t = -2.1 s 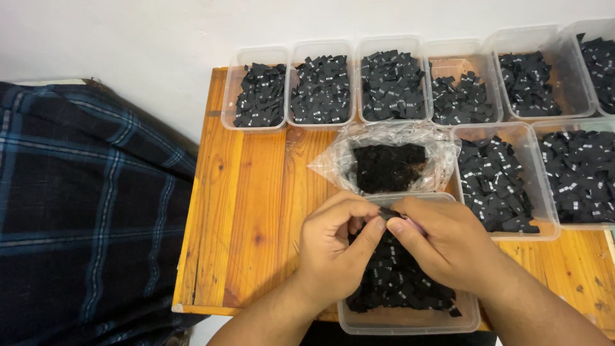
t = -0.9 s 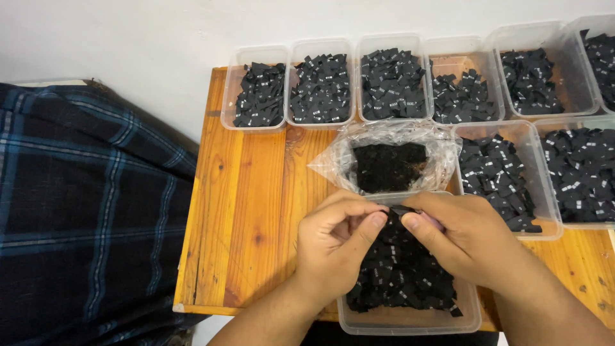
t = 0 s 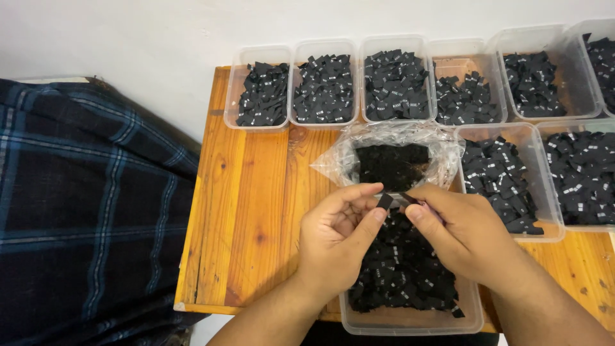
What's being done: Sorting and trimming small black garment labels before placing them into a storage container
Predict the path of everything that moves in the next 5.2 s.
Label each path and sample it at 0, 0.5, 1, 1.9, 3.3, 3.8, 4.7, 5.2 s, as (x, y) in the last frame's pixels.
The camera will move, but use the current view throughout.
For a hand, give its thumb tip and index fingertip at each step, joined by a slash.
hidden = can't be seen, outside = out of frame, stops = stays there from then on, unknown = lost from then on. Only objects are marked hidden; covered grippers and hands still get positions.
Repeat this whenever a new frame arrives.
pink thread snips: (419, 204) (446, 222) (439, 224) (444, 218) (451, 215) (449, 213) (457, 203) (451, 210)
small black garment label: (385, 202) (401, 214) (400, 223) (398, 216) (407, 221) (407, 214) (413, 209) (412, 213)
left hand: (381, 212)/(381, 187) (394, 224)/(397, 198) (399, 232)/(403, 198) (398, 219)/(395, 218) (401, 226)/(402, 218) (405, 223)/(402, 209) (402, 226)/(399, 207) (408, 219)/(409, 214)
right hand: (413, 210)/(407, 211) (410, 227)/(404, 203) (406, 228)/(406, 216) (407, 225)/(408, 211) (416, 217)/(420, 217) (414, 216)/(416, 216) (422, 206)/(424, 211) (420, 210)/(417, 216)

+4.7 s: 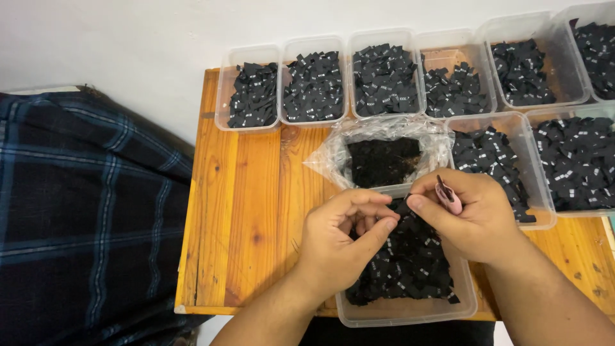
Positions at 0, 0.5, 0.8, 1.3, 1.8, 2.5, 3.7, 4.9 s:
pink thread snips: (447, 195) (441, 202) (449, 197) (448, 204) (442, 205) (406, 206) (406, 212) (409, 215)
small black garment label: (405, 203) (403, 207) (401, 206) (400, 210) (400, 210) (376, 200) (381, 209) (383, 211)
left hand: (393, 220)/(389, 202) (398, 214)/(398, 208) (394, 214)/(394, 214) (395, 215)/(396, 213) (395, 215)/(393, 213) (373, 202)/(378, 199) (377, 210)/(380, 209) (377, 210)/(385, 210)
right hand: (413, 200)/(415, 205) (411, 204)/(409, 210) (418, 197)/(410, 201) (410, 209)/(409, 207) (408, 209)/(412, 210) (401, 214)/(387, 202) (397, 219)/(395, 216) (397, 220)/(399, 217)

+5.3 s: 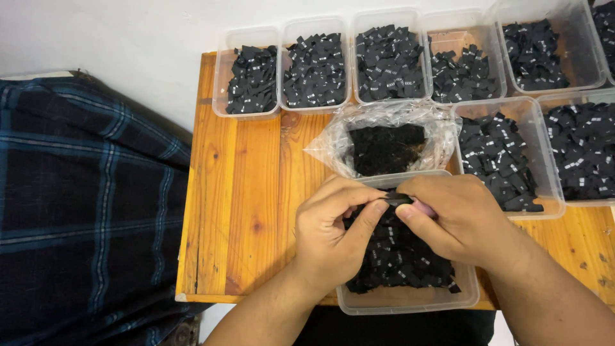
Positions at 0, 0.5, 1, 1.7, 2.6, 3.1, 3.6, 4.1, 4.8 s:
pink thread snips: (415, 203) (414, 203) (416, 201) (470, 161) (468, 162) (461, 160) (457, 161) (456, 163) (451, 169)
small black garment label: (387, 199) (387, 199) (389, 198) (388, 188) (311, 109) hidden hidden hidden hidden
left hand: (381, 200)/(385, 199) (384, 201)/(387, 199) (384, 201)/(387, 201) (382, 198)/(374, 164) (307, 116)/(309, 109) (308, 105)/(316, 95) (330, 139)/(343, 135) (354, 162)/(359, 157) (385, 220)/(381, 219)
right hand: (401, 208)/(404, 205) (400, 207)/(404, 204) (404, 206)/(405, 208) (452, 173)/(432, 162) (442, 162)/(436, 156) (434, 161)/(429, 154) (428, 159)/(428, 151) (429, 163)/(430, 150) (425, 166)/(425, 152)

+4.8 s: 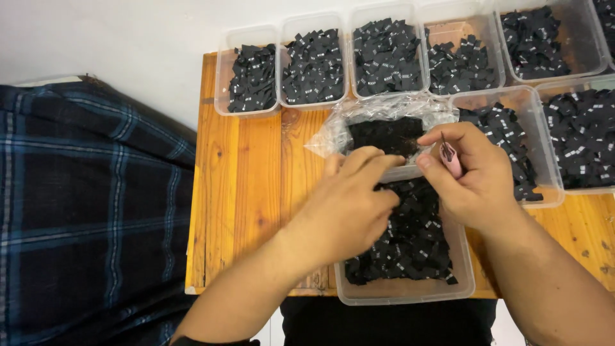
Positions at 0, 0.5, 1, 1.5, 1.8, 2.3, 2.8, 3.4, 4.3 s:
pink thread snips: (450, 159) (446, 162) (452, 166) (472, 173) (455, 199) (445, 208) (457, 196) (454, 188) (447, 185)
small black garment label: hidden hidden (403, 199) (400, 185) (396, 181) (408, 177) (392, 175) (376, 167) (399, 177)
left hand: (385, 210)/(381, 210) (398, 210)/(392, 214) (404, 203)/(398, 201) (400, 184)/(397, 190) (397, 180)/(391, 188) (412, 171)/(403, 177) (393, 171)/(388, 178) (378, 166)/(371, 171) (389, 176)/(389, 171)
right hand: (424, 157)/(424, 143) (422, 162)/(426, 137) (428, 165)/(426, 149) (446, 163)/(444, 156) (426, 185)/(420, 176) (441, 213)/(422, 181) (447, 187)/(427, 162) (441, 177)/(426, 158) (414, 178)/(417, 176)

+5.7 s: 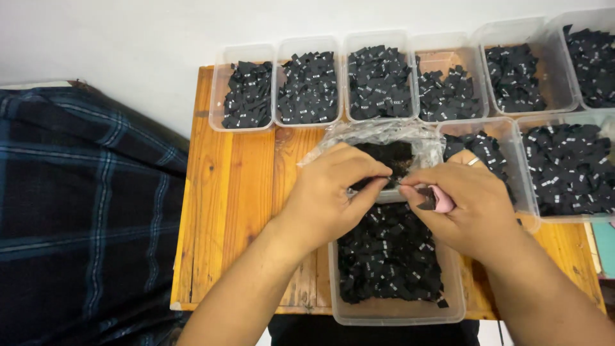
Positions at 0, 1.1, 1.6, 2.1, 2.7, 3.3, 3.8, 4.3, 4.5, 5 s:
pink thread snips: (436, 199) (445, 204) (441, 200) (444, 196) (426, 185) (412, 184) stops
small black garment label: (395, 180) (399, 191) (398, 187) (392, 180) (389, 176) (386, 172) stops
left hand: (386, 178)/(388, 173) (393, 192)/(399, 165) (393, 188)/(399, 173) (398, 184)/(397, 175) (389, 181)/(390, 174) (385, 176)/(390, 168) (382, 174)/(387, 173) (387, 178)/(389, 174) stops
right hand: (407, 192)/(407, 185) (409, 197)/(409, 190) (410, 191)/(408, 190) (413, 187)/(406, 186) (431, 190)/(408, 171) (411, 187)/(401, 175) (408, 190)/(396, 176) (409, 190)/(400, 177) stops

